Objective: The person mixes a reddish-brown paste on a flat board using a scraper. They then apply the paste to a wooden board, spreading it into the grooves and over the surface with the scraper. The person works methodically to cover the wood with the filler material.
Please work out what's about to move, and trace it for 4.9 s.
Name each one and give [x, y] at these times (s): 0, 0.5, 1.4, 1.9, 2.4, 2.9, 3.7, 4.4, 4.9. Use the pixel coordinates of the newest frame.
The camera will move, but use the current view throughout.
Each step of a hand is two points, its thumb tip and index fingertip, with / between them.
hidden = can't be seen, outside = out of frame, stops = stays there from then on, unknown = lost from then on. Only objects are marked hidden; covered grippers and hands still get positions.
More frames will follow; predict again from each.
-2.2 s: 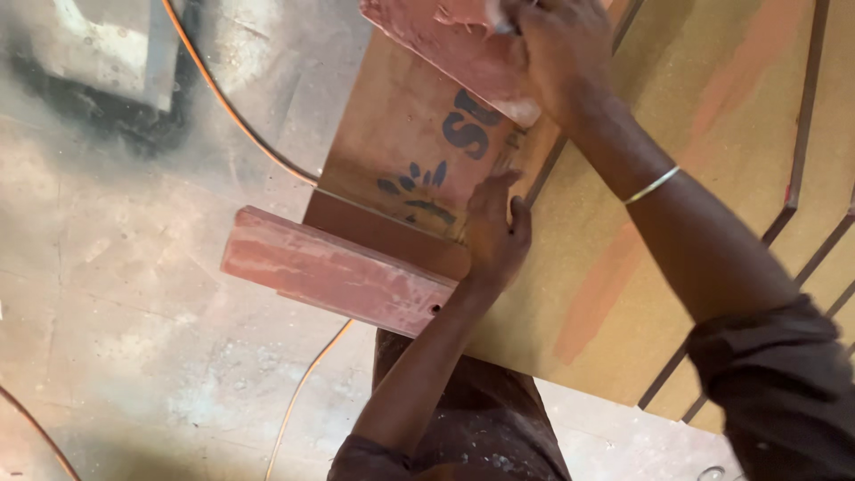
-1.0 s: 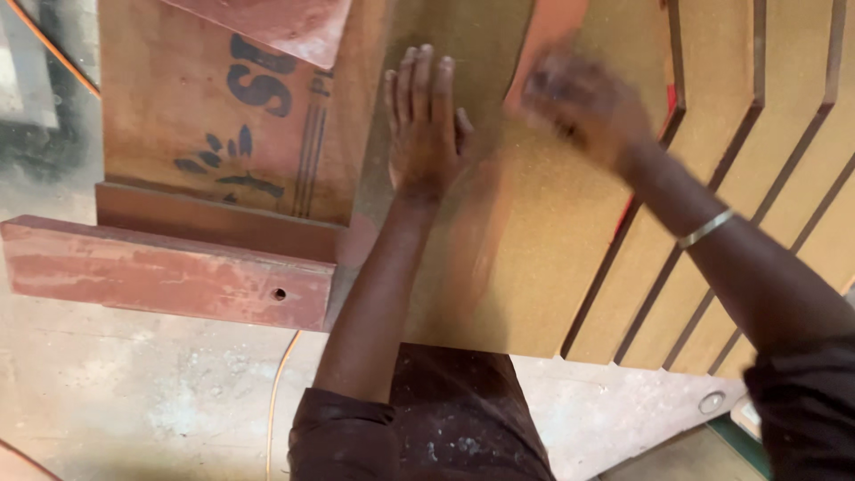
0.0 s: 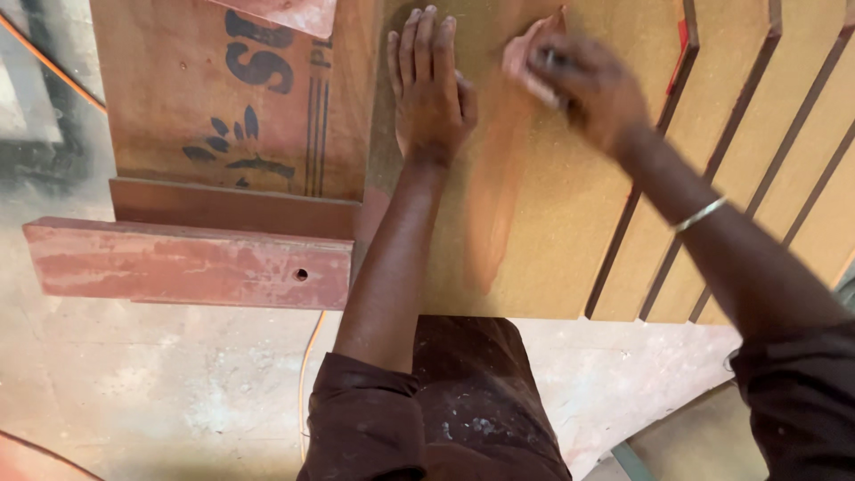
flat paste-covered scraper: [532, 64] [553, 42] [547, 152] [518, 245] [468, 298] [461, 341] [467, 321] [473, 293] [480, 309]
left hand: [456, 77]/[443, 19] [456, 77]/[449, 22] [460, 77]/[452, 73] [431, 167]/[433, 129] [414, 277]/[419, 246] [399, 326]/[405, 300] [327, 339]/[340, 321] [290, 328]/[303, 311] [303, 317]/[324, 304]
right hand: [555, 111]/[523, 82] [550, 51]/[550, 43] [558, 179]/[552, 154] [527, 246]/[521, 230] [478, 305]/[471, 286] [486, 340]/[465, 322] [476, 342]/[467, 316] [472, 310]/[472, 295] [483, 336]/[478, 310]

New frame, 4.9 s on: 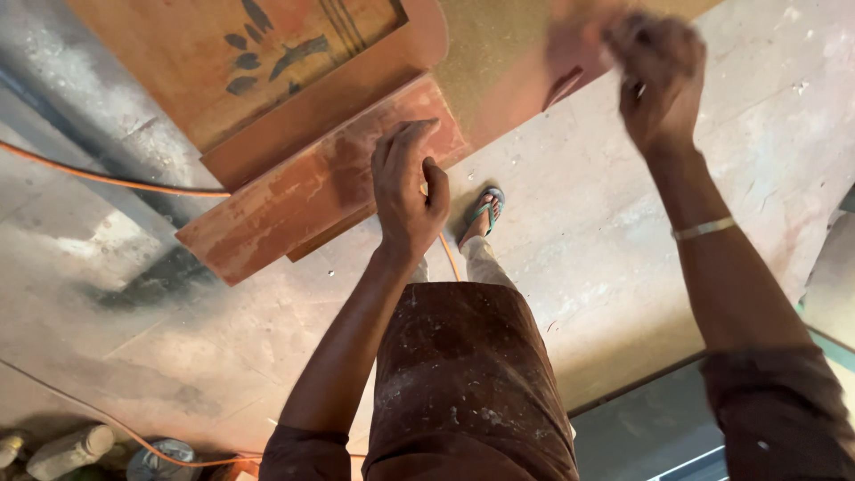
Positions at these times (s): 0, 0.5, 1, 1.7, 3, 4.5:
flat paste-covered scraper: [604, 37] [677, 17] [519, 136] [681, 8] outside outside
left hand: [425, 163]/[434, 125] [467, 165]/[481, 127] [470, 160]/[484, 124] [458, 154]/[476, 120] outside outside
right hand: [627, 68]/[603, 38] [684, 43]/[682, 23] [554, 151]/[541, 143] [684, 45]/[673, 18] outside outside

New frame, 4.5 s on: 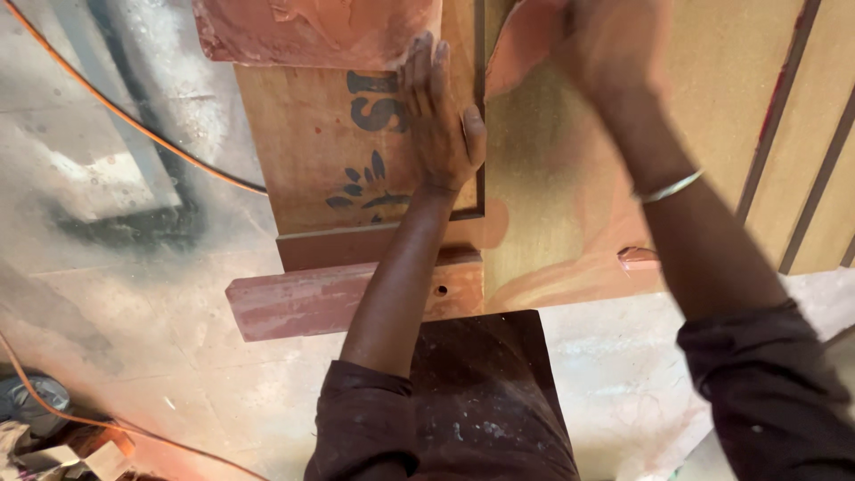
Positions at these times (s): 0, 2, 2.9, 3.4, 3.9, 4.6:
flat paste-covered scraper: [564, 24] [592, 261] [551, 247] [490, 117] [466, 61] outside
left hand: [468, 100]/[437, 44] [476, 165]/[519, 145] outside outside outside outside
right hand: [551, 33]/[538, 20] [599, 286]/[597, 272] [541, 262]/[542, 264] [465, 139]/[495, 130] [429, 86]/[463, 77] outside

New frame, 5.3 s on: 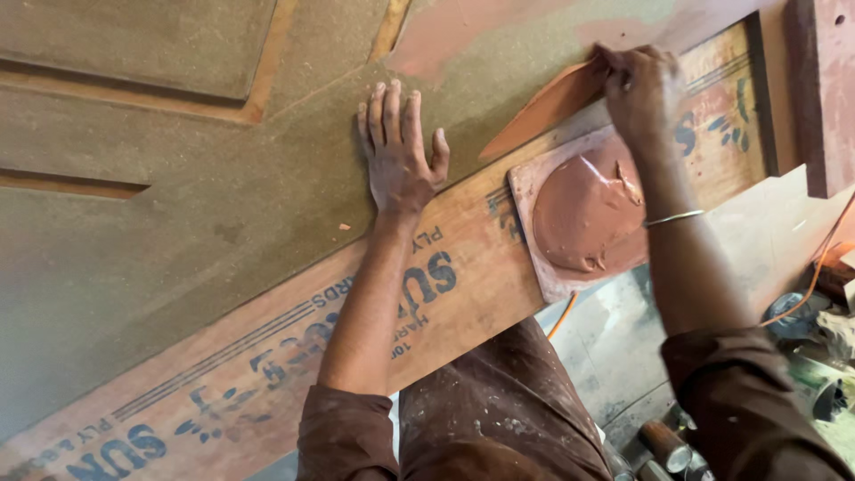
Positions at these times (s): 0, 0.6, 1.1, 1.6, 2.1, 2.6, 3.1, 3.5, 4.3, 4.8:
flat paste-covered scraper: [605, 60] [658, 202] [651, 237] [607, 257] [616, 308] [413, 462] outside outside outside outside
left hand: [434, 128]/[411, 90] [448, 210]/[441, 185] [539, 310]/[537, 290] [545, 392]/[533, 378] [529, 436]/[515, 421] outside outside outside outside outside
right hand: [617, 71]/[614, 58] [676, 217]/[669, 205] [669, 269]/[660, 261] [601, 278]/[590, 270] [613, 314]/[603, 297] [428, 463]/[417, 447] outside outside outside outside

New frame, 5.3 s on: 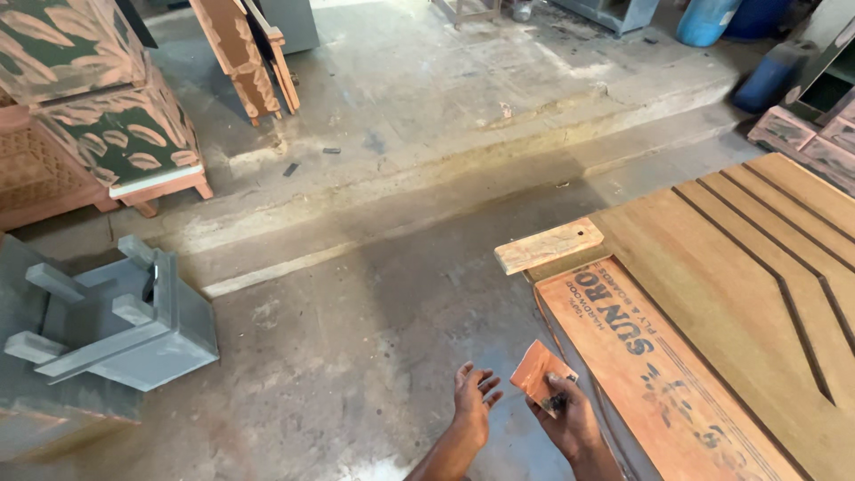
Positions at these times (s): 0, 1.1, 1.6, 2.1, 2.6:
left hand: [479, 374]/[471, 365] [478, 386]/[490, 382] [486, 386]/[500, 385] [481, 385]/[495, 385] [486, 376]/[501, 376]

